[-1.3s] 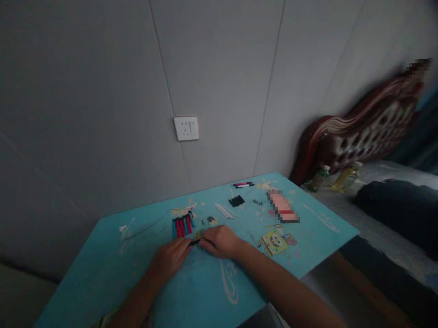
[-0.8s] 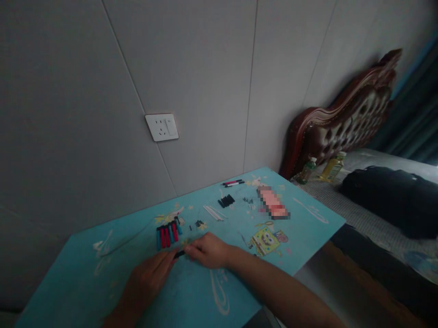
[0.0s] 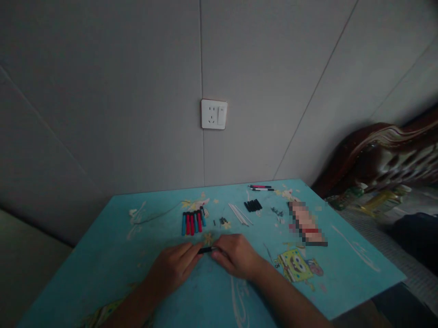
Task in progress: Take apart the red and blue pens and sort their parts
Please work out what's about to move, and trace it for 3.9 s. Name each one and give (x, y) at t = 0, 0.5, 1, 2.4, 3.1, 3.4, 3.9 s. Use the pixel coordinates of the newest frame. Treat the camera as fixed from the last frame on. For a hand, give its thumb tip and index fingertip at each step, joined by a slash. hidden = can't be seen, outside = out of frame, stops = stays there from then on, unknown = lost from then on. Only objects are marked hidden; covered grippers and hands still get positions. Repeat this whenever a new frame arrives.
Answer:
blue pen with black grip: (203, 251) (205, 255) (204, 255) (191, 244) (191, 260) (194, 259) (199, 246)
left hand: (197, 255)/(203, 245) (197, 260)/(206, 249) (198, 260)/(204, 251) (180, 232)/(181, 222) (187, 240)/(188, 232) (188, 241)/(188, 233) (195, 246)/(189, 223)
right hand: (214, 254)/(216, 254) (216, 251)/(224, 265) (215, 251)/(222, 266) (207, 265)/(210, 269) (197, 281)/(199, 282) (199, 277)/(201, 279) (203, 265)/(205, 270)

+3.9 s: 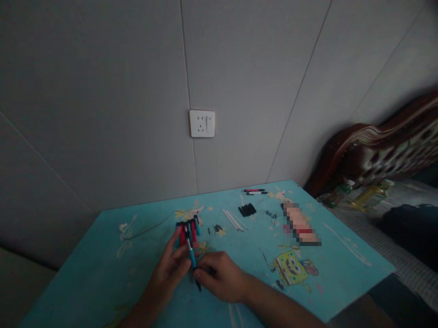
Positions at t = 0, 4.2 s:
right hand: (197, 278)/(200, 283) (322, 207)/(313, 214)

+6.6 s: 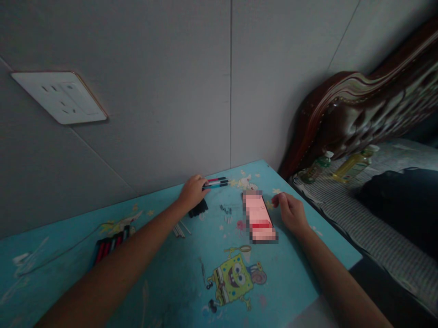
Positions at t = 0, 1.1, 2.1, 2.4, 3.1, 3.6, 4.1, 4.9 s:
blue pen barrel: (94, 254) (94, 254) (94, 254) (92, 262) (89, 283) (85, 279) (91, 286) (95, 285)
left hand: (209, 189)/(209, 185) (214, 187)/(219, 182) (71, 266)/(91, 248) (84, 273)/(105, 254) (75, 288)/(88, 281) (74, 292)/(86, 276) (81, 300)/(94, 281) (84, 299)/(97, 281)
right hand: (280, 195)/(274, 205) (281, 195)/(275, 204) (269, 209)/(262, 210) (153, 255)/(154, 251) (169, 234)/(173, 231) (170, 233)/(177, 235) (168, 235)/(173, 235) (152, 244)/(158, 239)

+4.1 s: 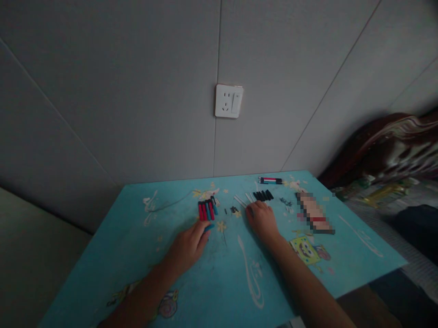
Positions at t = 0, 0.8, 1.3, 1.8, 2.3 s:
right hand: (250, 209)/(250, 210) (238, 212)/(238, 211) (236, 217)/(234, 217) (224, 231)/(220, 230) (241, 215)/(238, 214)

